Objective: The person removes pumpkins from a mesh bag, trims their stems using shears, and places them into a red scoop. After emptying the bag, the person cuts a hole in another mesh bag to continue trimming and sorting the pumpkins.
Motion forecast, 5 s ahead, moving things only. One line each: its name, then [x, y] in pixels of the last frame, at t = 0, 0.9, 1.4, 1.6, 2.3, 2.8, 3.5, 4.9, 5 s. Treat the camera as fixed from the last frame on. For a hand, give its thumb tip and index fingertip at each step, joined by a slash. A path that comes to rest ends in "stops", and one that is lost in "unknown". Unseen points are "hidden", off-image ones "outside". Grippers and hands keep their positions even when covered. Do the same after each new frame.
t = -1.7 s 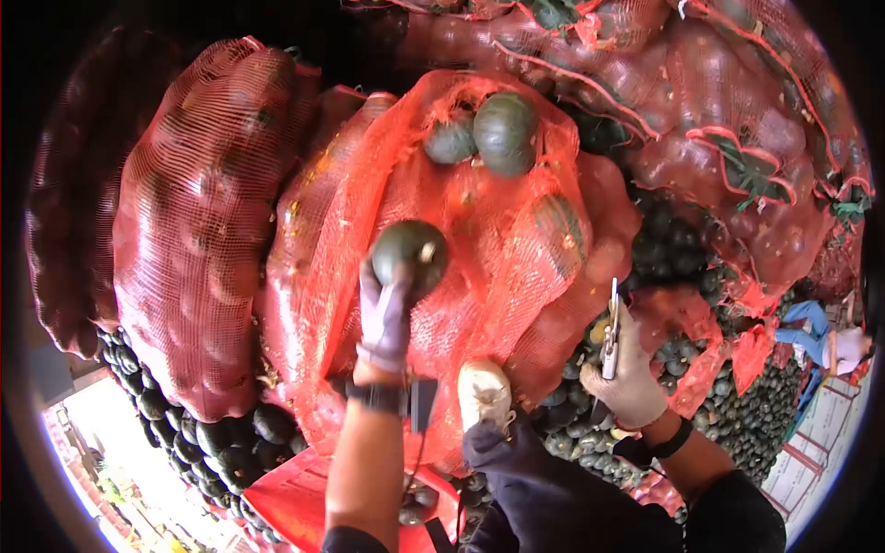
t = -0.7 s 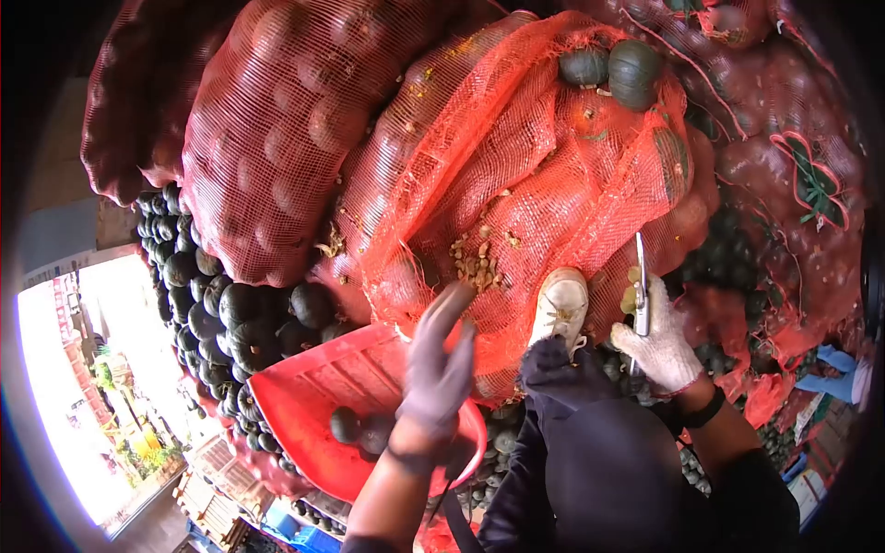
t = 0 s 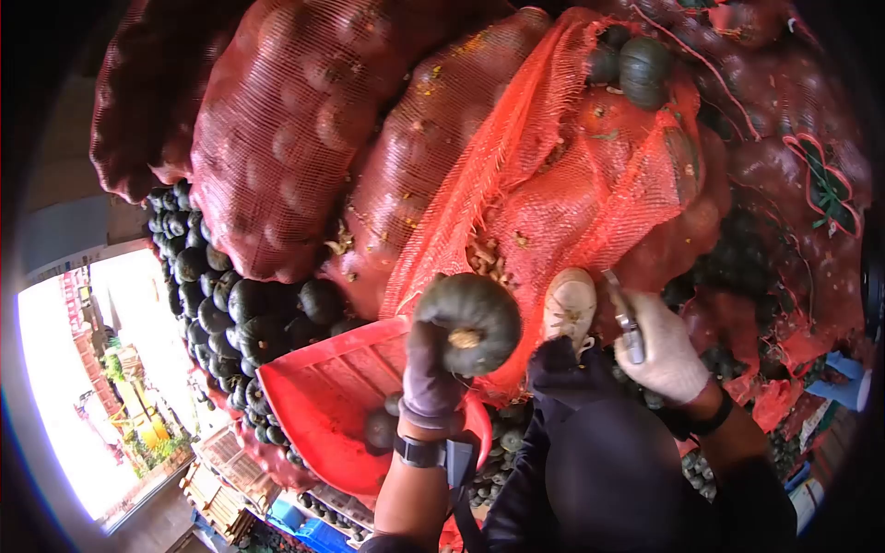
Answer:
metal pruning shears: [625, 321] [641, 307] [690, 113] [691, 113] [847, 216] [721, 162] [739, 279] [667, 319] [654, 321]
loose orange-red mesh bag: [553, 194] [553, 194] [542, 207] [544, 201] [536, 230] [511, 215] [521, 211] stops
dark green pumpkin: [467, 324] [567, 346] hidden hidden hidden hidden hidden hidden hidden
dark green pumpkin: [644, 71] [644, 71] [644, 71] [644, 71] [644, 71] [644, 71] [532, 354] hidden hidden
left hand: [421, 326]/[447, 281] [557, 365]/[558, 302] [323, 419]/[307, 413] [367, 324]/[317, 303] [274, 313]/[265, 294] [298, 290]/[284, 270] [538, 420]/[473, 324] [462, 370]/[436, 343] [523, 332]/[500, 280]
right hand: [625, 337]/[620, 291] [623, 344]/[632, 293] [667, 102]/[686, 98] [673, 101]/[670, 99] [781, 211]/[780, 155] [710, 143]/[700, 123] [765, 276]/[760, 255] [640, 351]/[655, 312] [628, 356]/[643, 313]

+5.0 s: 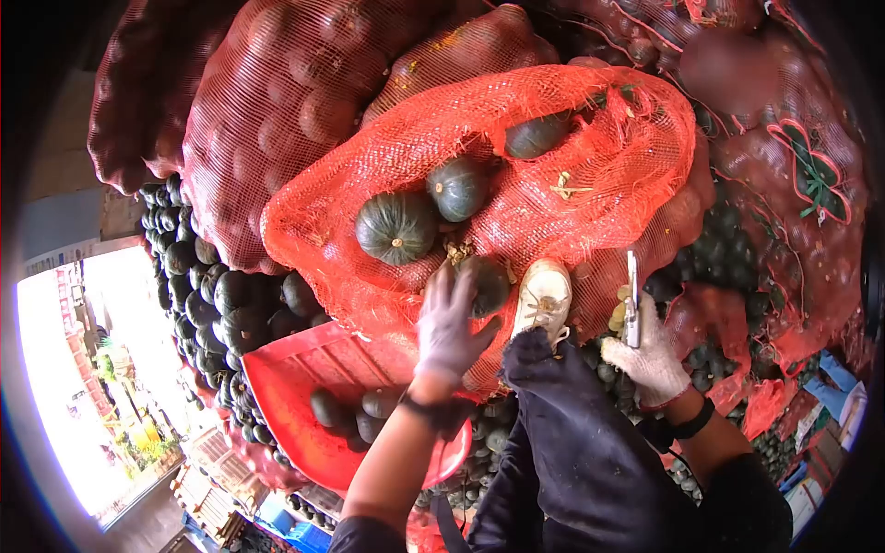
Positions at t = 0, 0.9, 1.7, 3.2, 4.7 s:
metal pruning shears: [632, 307] [605, 338] [652, 309] [676, 296] [711, 252]
dark green pumpkin: [478, 285] [556, 323] hidden hidden hidden
dark green pumpkin: [458, 188] [458, 188] [458, 188] [477, 292] hidden
dark green pumpkin: [538, 134] [538, 134] [538, 134] [538, 134] [482, 237]
left hand: [496, 319]/[471, 264] [509, 289]/[575, 284] [422, 260]/[373, 211] [469, 262]/[466, 247] [434, 238]/[473, 210]
right hand: [605, 342]/[621, 299] [613, 342]/[621, 320] [623, 344]/[644, 298] [649, 323]/[665, 277] [691, 259]/[701, 228]

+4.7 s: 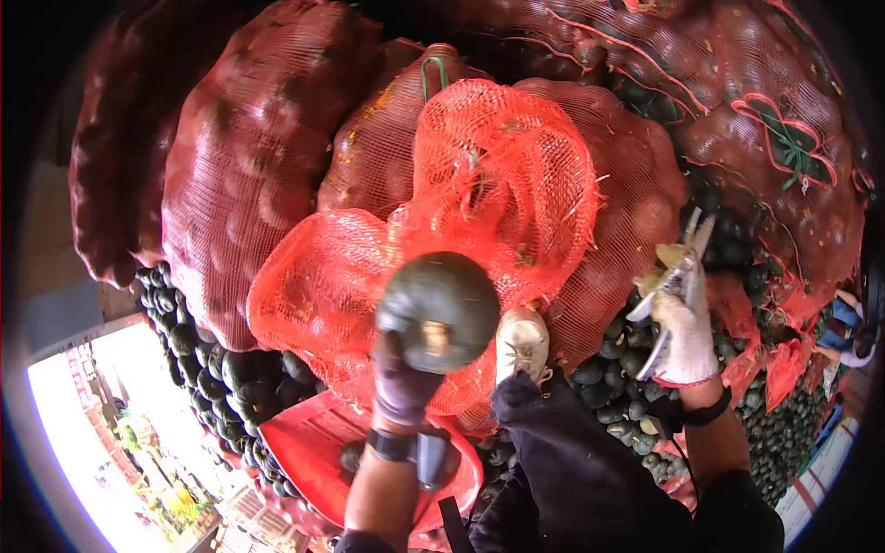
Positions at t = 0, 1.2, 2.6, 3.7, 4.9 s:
metal pruning shears: [679, 276] [472, 470] hidden [727, 386] [640, 404]
loose orange-red mesh bag: [449, 228] [402, 355] hidden [555, 434] [541, 362]
left hand: [383, 335]/[426, 286] [367, 414]/[389, 411] [379, 519]/[350, 501] outside [494, 499]/[475, 466]
right hand: [656, 290]/[666, 252] [419, 454]/[387, 443] unknown

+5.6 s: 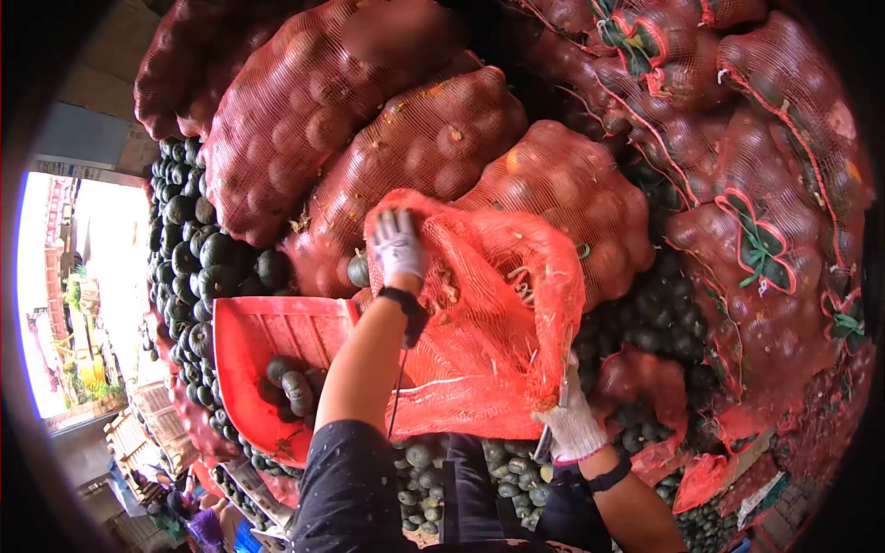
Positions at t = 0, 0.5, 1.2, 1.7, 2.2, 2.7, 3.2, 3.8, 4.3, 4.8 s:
metal pruning shears: [560, 401] hidden hidden hidden hidden [678, 488] [690, 489] [624, 299] [607, 254] [522, 290]
loose orange-red mesh bag: [484, 318] [506, 340] [745, 460] [712, 491] [729, 411] [679, 389] [629, 360] stops
dark green pumpkin: hidden [393, 307] [448, 422] hidden hidden hidden hidden hidden hidden hidden
left hand: [415, 240]/[402, 208] [360, 305]/[398, 289] [424, 401]/[458, 402] [418, 427]/[430, 432] [322, 467]/[330, 472] [339, 481]/[351, 476] [359, 483]/[360, 473] [424, 392]/[401, 385] [410, 373]/[397, 389] [417, 371]/[398, 383]
right hand: [529, 405]/[551, 360] [603, 408]/[611, 368] [770, 534]/[786, 505] [777, 519]/[778, 512] [800, 430]/[795, 431] [695, 468]/[688, 473] [673, 512]/[690, 486] [641, 334]/[637, 302] [627, 263]/[604, 251] [549, 294]/[535, 283]

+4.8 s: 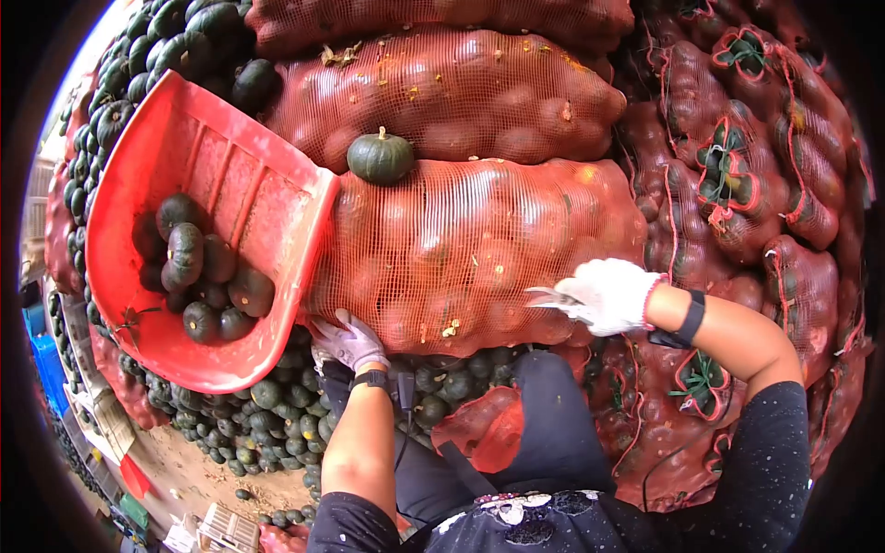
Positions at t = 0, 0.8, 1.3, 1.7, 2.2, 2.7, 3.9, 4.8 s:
metal pruning shears: [556, 297] [534, 307] [480, 317] [458, 316] [464, 393] [463, 338] [498, 382] [513, 389]
full red mesh bag of pumpkins: [473, 256] [473, 256] [473, 256] [473, 256] [471, 235] [461, 234] [464, 213] [464, 213]
dark green pumpkin: hidden hidden hidden hidden [457, 318] [457, 318] [457, 318] [345, 358]
left hand: [341, 311]/[308, 313] [355, 316]/[315, 312] [355, 316]/[313, 313] [353, 310]/[317, 310] [350, 307]/[314, 309] [413, 353]/[411, 341] [438, 379]/[429, 360] [309, 408]/[346, 364]
right hand: [585, 318]/[571, 299] [553, 319]/[539, 303] [489, 337]/[483, 318] [474, 343]/[468, 318] [475, 429]/[467, 390] [476, 377]/[462, 333] [487, 394]/[496, 367] [496, 403]/[503, 378]

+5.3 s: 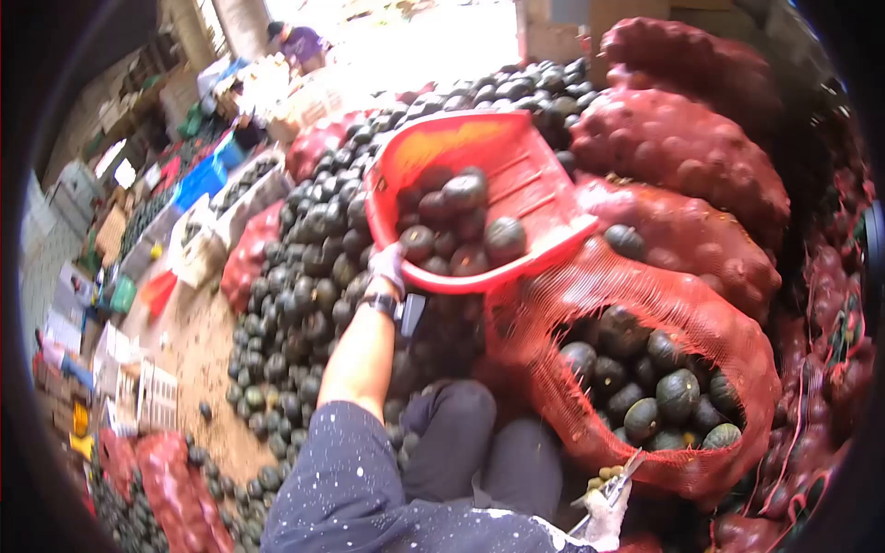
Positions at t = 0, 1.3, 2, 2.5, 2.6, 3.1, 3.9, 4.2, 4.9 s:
metal pruning shears: [615, 488] [603, 486] [386, 364] [439, 348] [447, 361] [574, 424] [644, 534] [644, 516] [628, 502]
red plastic scoop: [470, 205] [325, 391] [326, 382] [359, 364] [363, 354] [351, 368] [479, 419] stops
green pumpkin: [678, 394] [678, 394] [678, 394] [678, 394] [678, 394] [678, 394] [678, 394] [678, 394] [565, 461]
left hand: [402, 243]/[395, 236] [302, 450]/[313, 457] [280, 453]/[282, 454] [299, 441]/[308, 433] [301, 419]/[310, 414] [293, 394]/[275, 393] [533, 375]/[539, 355] [522, 372]/[524, 345] [601, 488]/[614, 441]
right hand: [591, 493]/[616, 468] [578, 487]/[596, 462] [371, 362]/[386, 357] [421, 344]/[428, 340] [433, 353]/[440, 352] [554, 460]/[558, 413] [614, 545]/[648, 523] [618, 525]/[646, 502] [619, 514]/[641, 491]

